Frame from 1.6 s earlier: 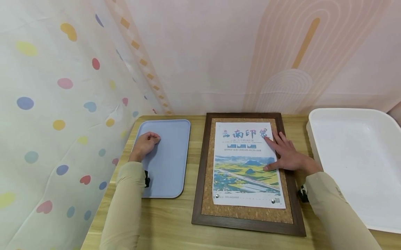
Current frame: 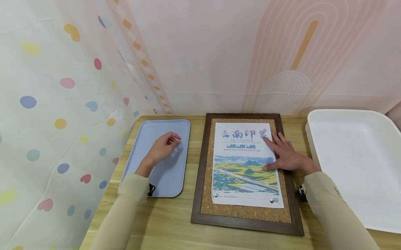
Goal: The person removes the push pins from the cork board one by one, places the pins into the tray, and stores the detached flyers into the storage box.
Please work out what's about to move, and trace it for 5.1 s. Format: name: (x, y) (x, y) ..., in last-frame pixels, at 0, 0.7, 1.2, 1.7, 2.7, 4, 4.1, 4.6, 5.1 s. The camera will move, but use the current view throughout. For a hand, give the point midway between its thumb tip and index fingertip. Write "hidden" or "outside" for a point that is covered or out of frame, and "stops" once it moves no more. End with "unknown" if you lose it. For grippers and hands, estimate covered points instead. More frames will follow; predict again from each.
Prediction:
left hand: (172, 141) (201, 166) (210, 178) (213, 189) (209, 195) stops

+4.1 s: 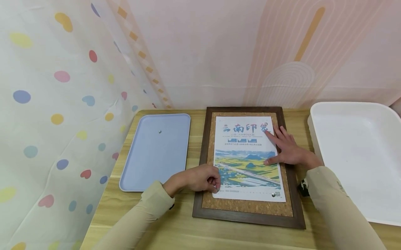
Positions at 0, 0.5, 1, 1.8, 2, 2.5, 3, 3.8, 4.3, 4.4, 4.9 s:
silver push pin: (216, 190) (216, 190) (215, 191) (216, 191) (216, 192) (216, 191) (217, 190) (205, 166) (193, 153) (191, 151) (180, 145)
left hand: (208, 190) (208, 190) (207, 191) (207, 191) (207, 191) (207, 191) (207, 189) (196, 165) (185, 152) (183, 151) (171, 145)

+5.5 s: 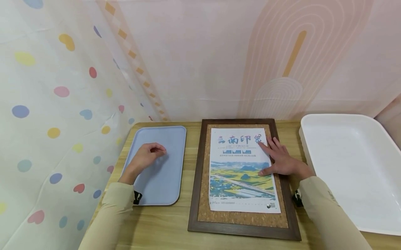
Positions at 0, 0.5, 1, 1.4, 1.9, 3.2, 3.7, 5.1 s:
silver push pin: (165, 153) (157, 152) (153, 150) hidden hidden hidden hidden (155, 147)
left hand: (157, 151) (149, 151) (144, 149) (144, 148) (144, 148) (145, 147) (145, 147) (178, 141)

